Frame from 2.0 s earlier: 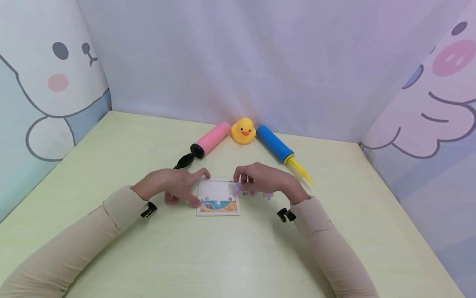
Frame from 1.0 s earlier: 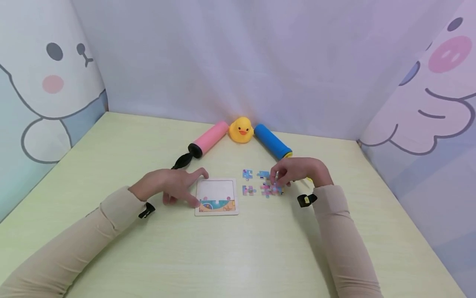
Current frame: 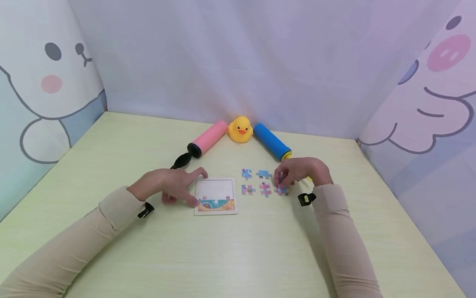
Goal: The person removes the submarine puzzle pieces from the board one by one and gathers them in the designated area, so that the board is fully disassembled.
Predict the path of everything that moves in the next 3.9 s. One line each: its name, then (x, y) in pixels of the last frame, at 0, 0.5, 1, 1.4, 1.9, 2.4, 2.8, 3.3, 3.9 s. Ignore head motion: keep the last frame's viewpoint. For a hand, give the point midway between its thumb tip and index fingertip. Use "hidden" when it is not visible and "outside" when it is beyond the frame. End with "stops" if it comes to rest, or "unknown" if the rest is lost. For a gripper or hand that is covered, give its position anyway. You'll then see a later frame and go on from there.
orange and teal corner puzzle piece: (205, 205) (205, 205) (205, 205) (205, 205) (205, 205) (205, 205) (208, 205) (208, 205) (221, 203)
right hand: (280, 190) (274, 184) (249, 184) (226, 189) (208, 207) (206, 209) (208, 208) (205, 207) (221, 198)

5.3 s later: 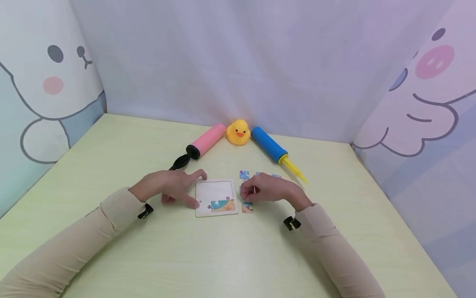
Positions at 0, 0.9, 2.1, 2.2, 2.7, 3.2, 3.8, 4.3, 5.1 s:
teal edge puzzle piece: (218, 206) (218, 206) (219, 203) (224, 203) (246, 194) (260, 204) (263, 207) stops
right hand: (244, 203) (221, 211) (223, 204) (225, 202) (248, 194) (262, 204) (267, 205) (266, 204) (235, 205)

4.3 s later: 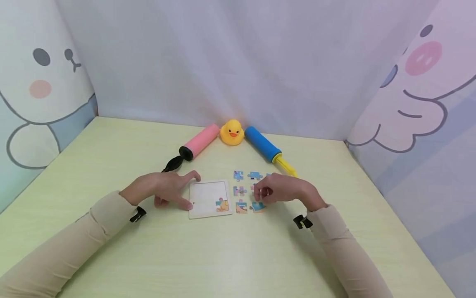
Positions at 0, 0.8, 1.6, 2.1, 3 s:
yellow-orange corner puzzle piece: (222, 206) (222, 206) (222, 207) (222, 205) (232, 203)
right hand: (261, 204) (229, 205) (221, 211) (219, 206) (233, 197)

